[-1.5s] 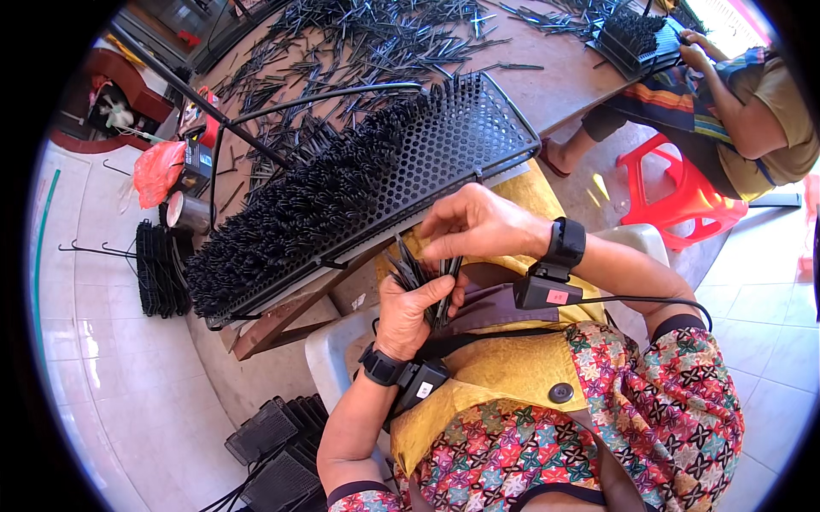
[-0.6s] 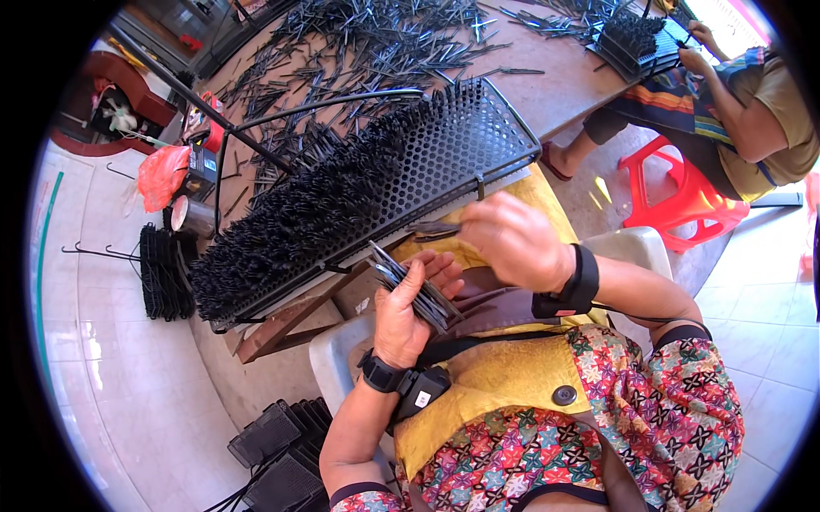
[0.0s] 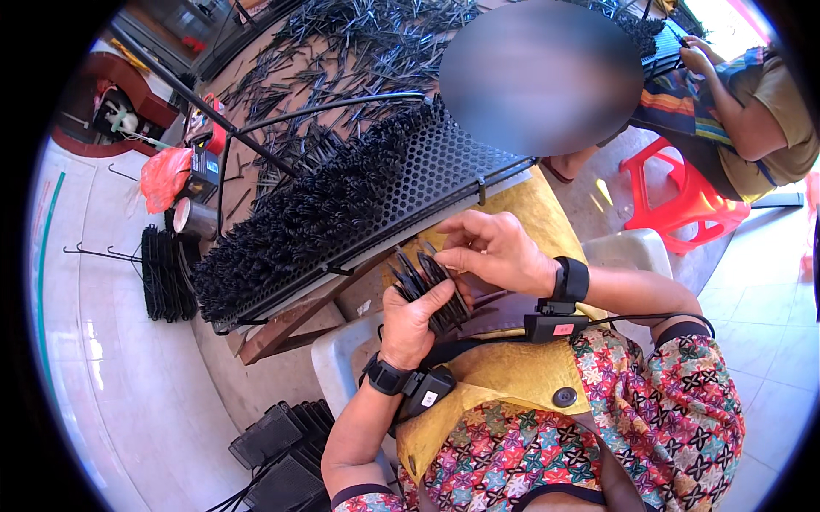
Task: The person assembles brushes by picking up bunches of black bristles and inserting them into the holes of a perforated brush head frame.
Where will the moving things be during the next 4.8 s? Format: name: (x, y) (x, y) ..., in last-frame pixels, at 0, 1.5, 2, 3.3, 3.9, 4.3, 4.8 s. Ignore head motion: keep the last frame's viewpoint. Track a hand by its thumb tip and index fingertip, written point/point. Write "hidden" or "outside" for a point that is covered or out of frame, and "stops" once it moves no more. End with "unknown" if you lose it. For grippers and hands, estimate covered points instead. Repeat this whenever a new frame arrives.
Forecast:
bundle of black bristle sticks: (429, 289) (412, 290) (405, 290) (404, 295) (405, 296) (406, 296) (416, 298)
left hand: (452, 282)/(454, 273) (429, 286)/(437, 273) (421, 283)/(428, 270) (419, 281)/(429, 271) (422, 284)/(434, 274) (425, 283)/(437, 273) (439, 294)/(450, 286)
right hand: (442, 261)/(442, 239) (420, 254)/(420, 240) (408, 150)/(406, 136) (394, 203)/(379, 181) (418, 152)/(417, 136) (407, 194)/(394, 180) (422, 272)/(411, 250)

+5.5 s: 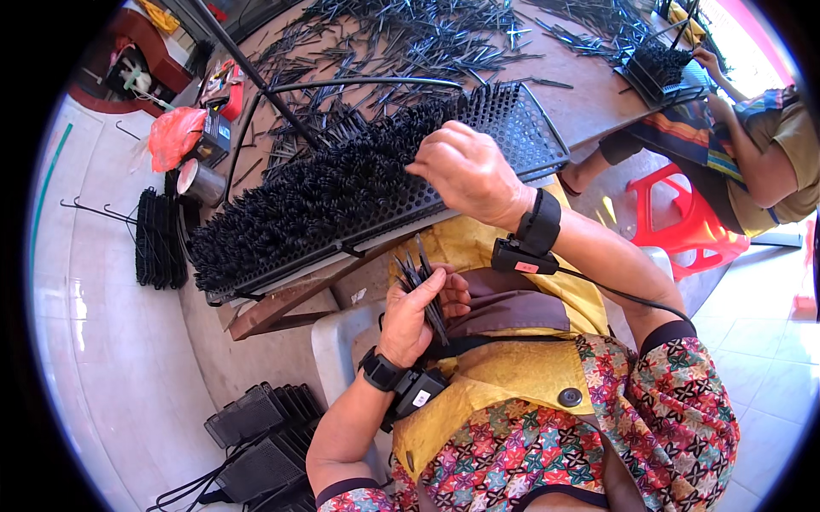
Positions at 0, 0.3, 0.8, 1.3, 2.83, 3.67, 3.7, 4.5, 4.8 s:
bundle of black bristle sticks: (422, 288) (424, 290) (427, 291) (440, 292) (445, 298) (439, 291) (439, 290) (435, 289) (433, 286)
left hand: (437, 271)/(450, 269) (441, 276)/(453, 268) (453, 293)/(465, 278) (447, 283)/(459, 271) (459, 301)/(457, 295) (457, 298)/(454, 292) (457, 298)/(453, 292) (455, 292)/(449, 284) (452, 289)/(444, 277)
right hand: (416, 171)/(426, 163) (397, 185)/(401, 174) (415, 246)/(407, 219) (444, 245)/(444, 230) (460, 149)/(467, 138) (428, 162)/(422, 150) (425, 159)/(421, 149) (442, 240)/(438, 213) (452, 264)/(448, 245)

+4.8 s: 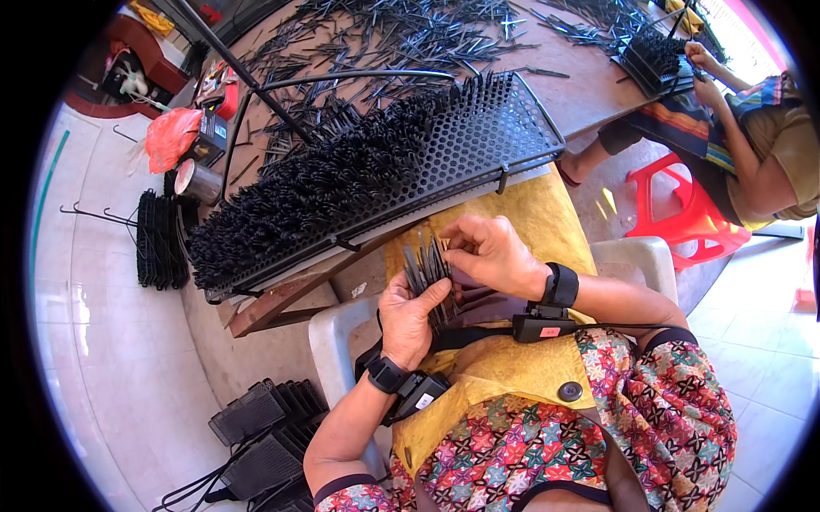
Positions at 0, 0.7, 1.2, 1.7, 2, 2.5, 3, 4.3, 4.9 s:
left hand: (449, 281)/(440, 268) (440, 276)/(436, 271) (442, 274)/(438, 269) (444, 277)/(440, 270) (448, 279)/(442, 268) (459, 287)/(456, 276) (447, 281)/(445, 272) (441, 275)/(440, 263) (444, 269)/(445, 261)
right hand: (448, 255)/(443, 236) (435, 150)/(438, 135) (417, 181)/(401, 162) (418, 178)/(414, 168) (436, 244)/(436, 220) (460, 246)/(459, 246) (454, 146)/(457, 139) (415, 183)/(425, 183) (418, 179)/(423, 176)

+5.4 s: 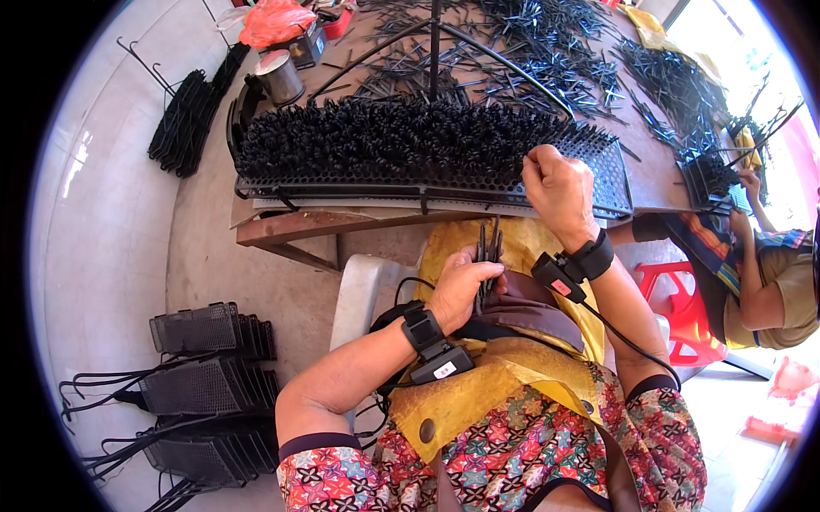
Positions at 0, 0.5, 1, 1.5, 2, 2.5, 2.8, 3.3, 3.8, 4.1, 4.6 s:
bundle of black bristle sticks: (487, 262) (481, 260) (479, 257) (479, 254) (484, 229) (485, 230) (480, 230) (487, 238) (488, 248) (492, 257) (498, 256)
left hand: (498, 268)/(499, 261) (491, 264)/(491, 258) (489, 260)/(491, 256) (495, 256)/(492, 253) (512, 232)/(498, 227) (515, 234)/(499, 233) (509, 235)/(493, 234) (512, 236)/(497, 238) (504, 236)/(496, 241) (497, 246)/(498, 246) (513, 257)/(516, 250)
right hand: (528, 162)/(534, 167) (517, 178)/(525, 181) (516, 183)/(522, 183) (520, 176)/(526, 180) (519, 176)/(523, 173) (512, 171)/(524, 176) (516, 170)/(523, 175) (514, 167)/(522, 170) (518, 159)/(527, 164) (523, 153)/(532, 158) (506, 187)/(518, 183)

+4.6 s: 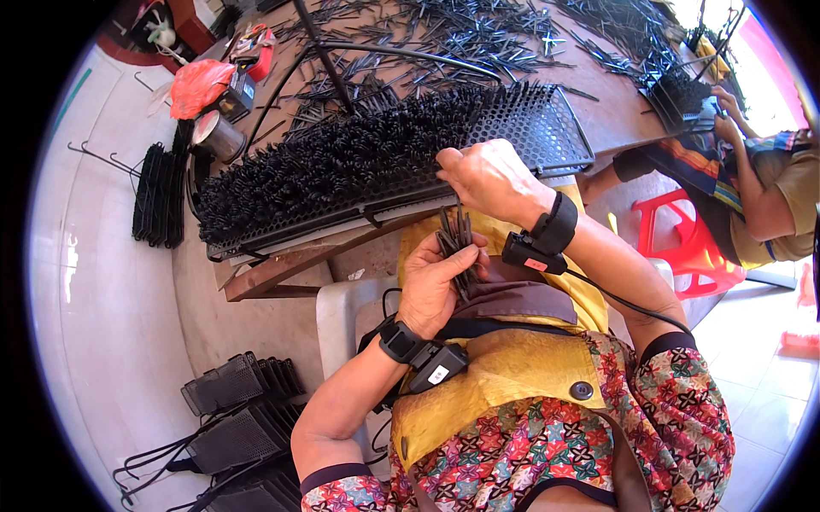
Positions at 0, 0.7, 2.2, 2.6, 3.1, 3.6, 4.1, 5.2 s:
bundle of black bristle sticks: (456, 250) (504, 242) (491, 236) (491, 240) (496, 243) (495, 299) (510, 213) (468, 245)
left hand: (472, 246)/(475, 237) (517, 242)/(524, 232) (502, 239)/(503, 230) (503, 241)/(504, 232) (508, 245)/(510, 236) (529, 287)/(540, 274) (509, 226)/(523, 217) (487, 255)/(493, 248)
right hand: (445, 176)/(457, 168) (519, 216)/(519, 203) (522, 93)/(522, 88) (490, 83)/(491, 76) (472, 92)/(472, 84) (525, 295)/(516, 262) (508, 242)/(503, 251) (558, 144)/(553, 139)

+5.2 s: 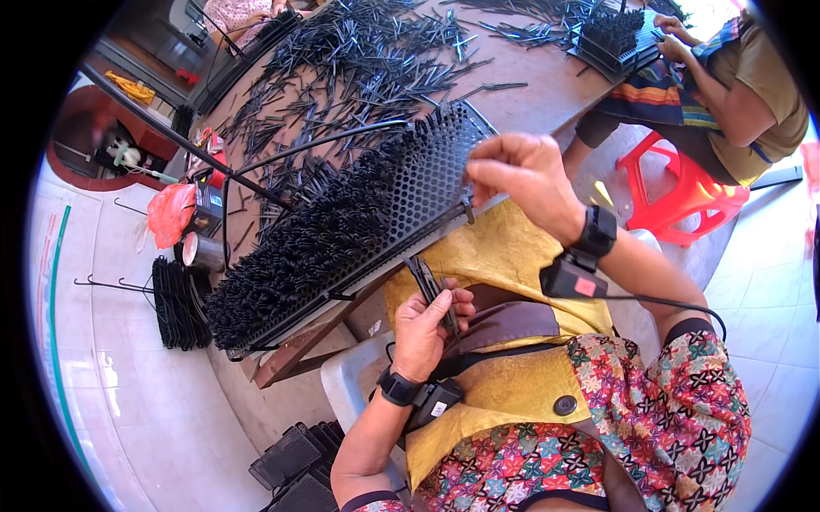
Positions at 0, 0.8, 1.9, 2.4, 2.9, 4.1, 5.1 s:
left hand: (450, 295)/(458, 284) (447, 292)/(453, 287) (433, 288)/(437, 279) (440, 289)/(440, 282) (434, 297)/(442, 285) (444, 290)/(453, 286) (441, 288)/(448, 281)
right hand: (471, 169)/(468, 163) (391, 157)/(400, 151) (394, 152)/(388, 144) (428, 255)/(428, 246) (440, 218)/(435, 211) (401, 157)/(389, 147) (425, 245)/(422, 232)

